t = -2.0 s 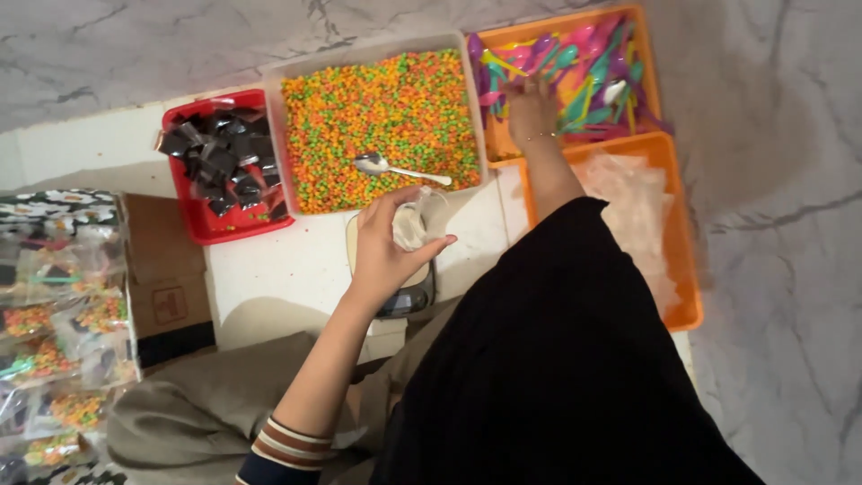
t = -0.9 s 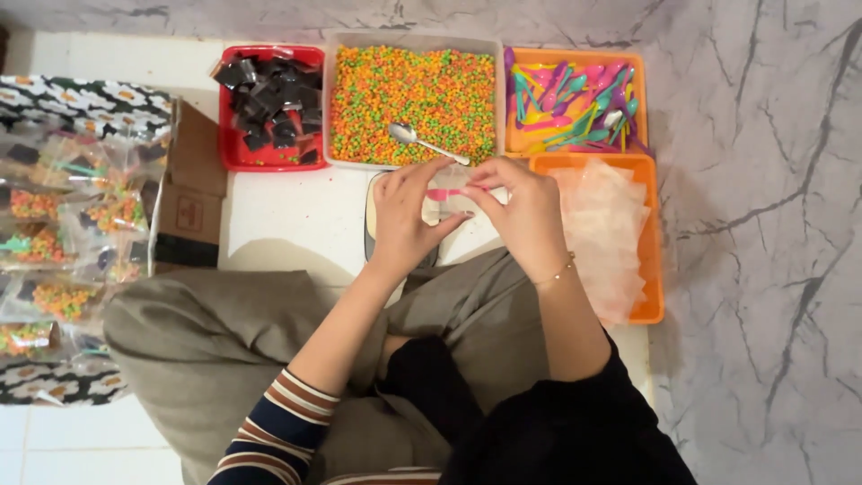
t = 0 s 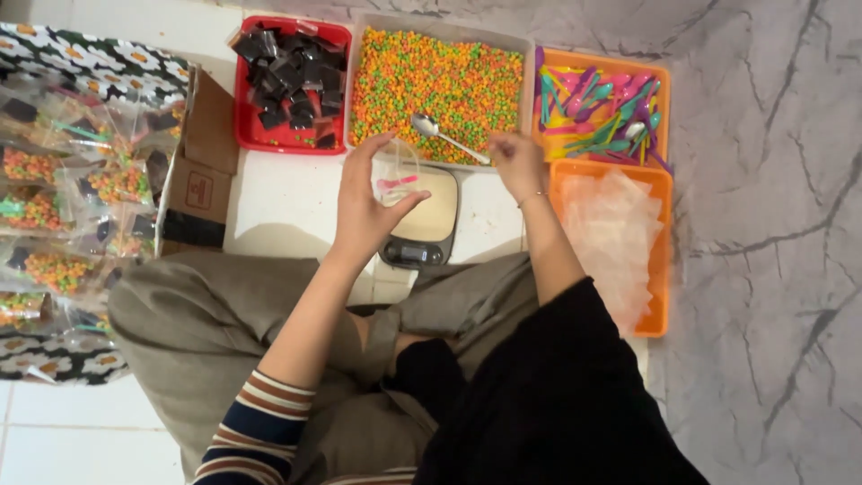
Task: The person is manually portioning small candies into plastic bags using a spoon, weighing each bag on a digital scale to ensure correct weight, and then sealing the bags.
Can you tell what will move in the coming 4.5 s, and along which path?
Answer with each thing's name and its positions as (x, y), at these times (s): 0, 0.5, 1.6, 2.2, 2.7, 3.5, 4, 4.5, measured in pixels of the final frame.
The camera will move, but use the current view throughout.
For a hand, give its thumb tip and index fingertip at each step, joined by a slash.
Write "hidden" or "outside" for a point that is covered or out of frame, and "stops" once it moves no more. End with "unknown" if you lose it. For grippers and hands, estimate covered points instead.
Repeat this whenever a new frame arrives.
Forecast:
clear plastic bag: (396, 174) (357, 116) (359, 104) (388, 86) (362, 85) (364, 89) (358, 87) (356, 91)
pink plastic spoon: (397, 182) (362, 128) (358, 111) (362, 95) (365, 82) (369, 84) (363, 81) (358, 83)
metal spoon: (447, 137) (436, 143) (454, 137) (426, 59) (466, 92) (428, 46) (450, 96) (434, 128)
left hand: (428, 198)/(388, 137) (390, 144)/(347, 82) (379, 127)/(352, 80) (402, 113)/(372, 63) (386, 99)/(352, 72) (396, 108)/(348, 64) (381, 100)/(345, 74) (382, 110)/(337, 67)
right hand: (490, 147)/(489, 141) (463, 163)/(466, 162) (492, 130)/(488, 136) (454, 43)/(450, 49) (492, 95)/(487, 94) (476, 29)/(464, 35) (471, 89)/(466, 89) (474, 119)/(465, 123)

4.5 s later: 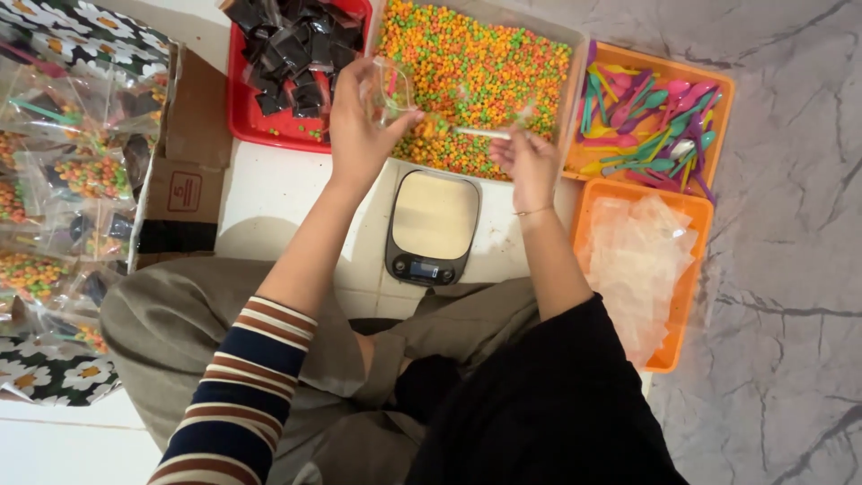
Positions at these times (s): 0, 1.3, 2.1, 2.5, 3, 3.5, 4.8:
clear plastic bag: (389, 92) (399, 91) (405, 88) (401, 88) (404, 85) (395, 101) (433, 251)
pink plastic spoon: (392, 82) hidden hidden hidden hidden hidden (439, 288)
metal spoon: (469, 131) (475, 137) (509, 83) (472, 144) (501, 73) (509, 111) (518, 106)
left hand: (417, 115)/(369, 62) (431, 113)/(380, 60) (439, 112)/(391, 63) (435, 109)/(380, 59) (435, 107)/(386, 58) (434, 129)/(373, 80) (438, 332)/(407, 266)
right hand: (517, 128)/(505, 129) (519, 134)/(507, 137) (550, 107)/(544, 97) (507, 141)/(495, 140) (571, 80)/(552, 75) (554, 131)/(544, 128) (466, 317)/(466, 316)

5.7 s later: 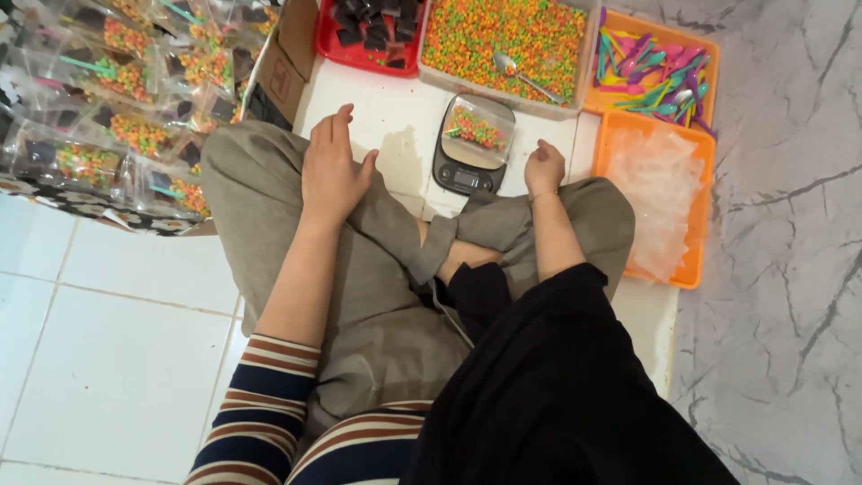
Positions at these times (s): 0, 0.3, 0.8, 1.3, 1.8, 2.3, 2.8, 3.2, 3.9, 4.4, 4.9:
clear plastic bag: (477, 128) (477, 128) (477, 128) (484, 117) (449, 74) (312, 17) (276, 13) (295, 19) (394, 111) (424, 198) (467, 198)
pink plastic spoon: hidden hidden hidden hidden hidden hidden (277, 13) (316, 46) (392, 111) hidden hidden
small dark sachet: hidden hidden hidden hidden hidden hidden (387, 19) outside (399, 110) (430, 190) (465, 192)
left hand: (377, 155)/(351, 106) (375, 151)/(351, 104) (378, 144)/(361, 97) (380, 143)/(365, 96) (423, 131)/(392, 49) (342, 49)/outside (317, 45)/outside (333, 48)/outside (427, 141)/(406, 87) (436, 185)/(432, 175) (456, 178)/(461, 163)
right hand: (536, 152)/(541, 140) (542, 151)/(546, 137) (544, 152)/(544, 135) (514, 136)/(526, 140) (474, 89)/(479, 88) (379, 12)/outside (370, 44)/(377, 26) outside (409, 125)/(418, 127) (429, 204)/(452, 203) (477, 196)/(493, 187)

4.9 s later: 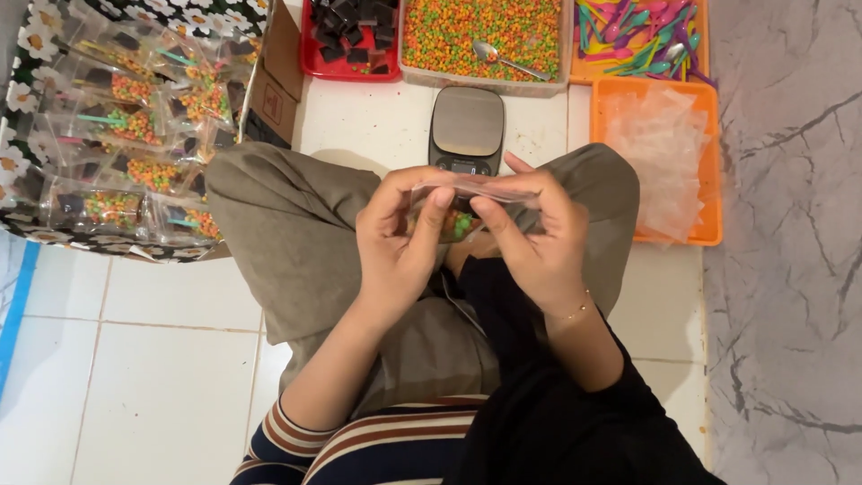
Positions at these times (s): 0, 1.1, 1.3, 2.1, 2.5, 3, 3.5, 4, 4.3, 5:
clear plastic bag: (462, 209) (458, 210) (463, 209) (446, 215) (257, 158) (186, 125) (220, 129) hidden hidden hidden
small dark sachet: (462, 201) (462, 203) (427, 192) (301, 152) (246, 134) hidden hidden hidden hidden hidden
left hand: (449, 189)/(452, 173) (457, 190)/(461, 182) (461, 186)/(464, 176) (453, 187)/(449, 178) (227, 161)/(224, 142) (133, 116)/(136, 115) (201, 113)/(171, 115) (354, 86)/(351, 72) (402, 106)/(407, 89) (407, 116)/(416, 106)
right hand: (475, 202)/(491, 190) (465, 195)/(473, 187) (470, 189)/(478, 182) (467, 182)/(465, 182) (418, 190)/(421, 143) (469, 210)/(467, 190) (469, 209)/(464, 193) (550, 184)/(548, 168) (703, 169)/(705, 156) (620, 131)/(640, 123)

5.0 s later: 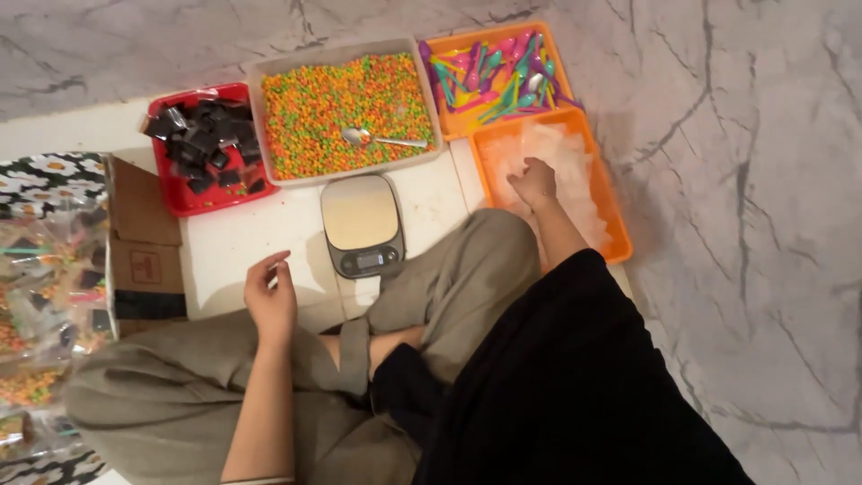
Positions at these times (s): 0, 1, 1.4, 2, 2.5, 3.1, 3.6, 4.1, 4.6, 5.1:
metal spoon: (381, 139) (381, 139) (381, 139) (381, 139) (381, 139) (381, 139) (381, 139) (381, 139) (379, 164) (383, 89)
clear plastic bag: (529, 172) (400, 258) (389, 255) (413, 229) (417, 212) (374, 155) (339, 153) (336, 178) (278, 177) (239, 147)
teal plastic spoon: hidden hidden hidden hidden hidden hidden (433, 91) (337, 169) (274, 192) (240, 157)
left hand: (282, 266)/(287, 255) (397, 244)/(401, 254) (412, 266)/(403, 274) (402, 254)/(387, 269) (421, 230)/(415, 169) (401, 173)/(369, 126) (368, 169)/(329, 125) (368, 193)/(336, 145) (306, 189)/(266, 152) (270, 155)/(218, 122)
right hand: (510, 177)/(526, 162) (390, 274)/(397, 247) (405, 287)/(399, 258) (430, 238)/(430, 235) (430, 209)/(434, 203) (449, 124)/(449, 120) (456, 101)/(460, 100) (345, 176)/(345, 176) (408, 166)/(410, 165) (412, 89)/(409, 91)

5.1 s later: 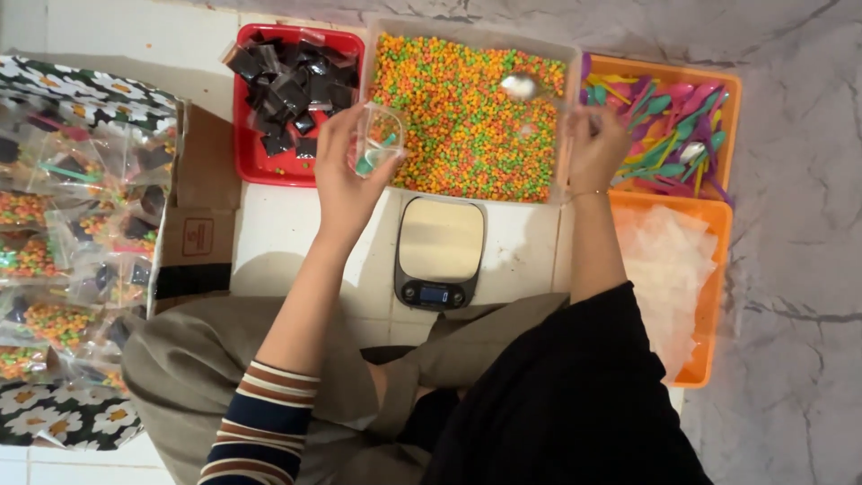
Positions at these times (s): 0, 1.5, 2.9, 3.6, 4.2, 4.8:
metal spoon: (545, 96) (459, 69) (453, 69) (459, 145) (431, 84) (440, 150)
clear plastic bag: (377, 140) (394, 98) (392, 97) (375, 105) (398, 102) (379, 121)
teal plastic spoon: (374, 152) (396, 111) (397, 98) hidden hidden hidden
left hand: (407, 157)/(367, 105) (414, 117)/(381, 69) (414, 112)/(379, 68) (407, 128)/(357, 72) (427, 127)/(380, 75) (402, 136)/(363, 93)
right hand: (580, 113)/(575, 114) (508, 85)/(510, 75) (503, 85)/(498, 70) (501, 134)/(494, 131) (464, 75)/(457, 75) (469, 142)/(461, 151)

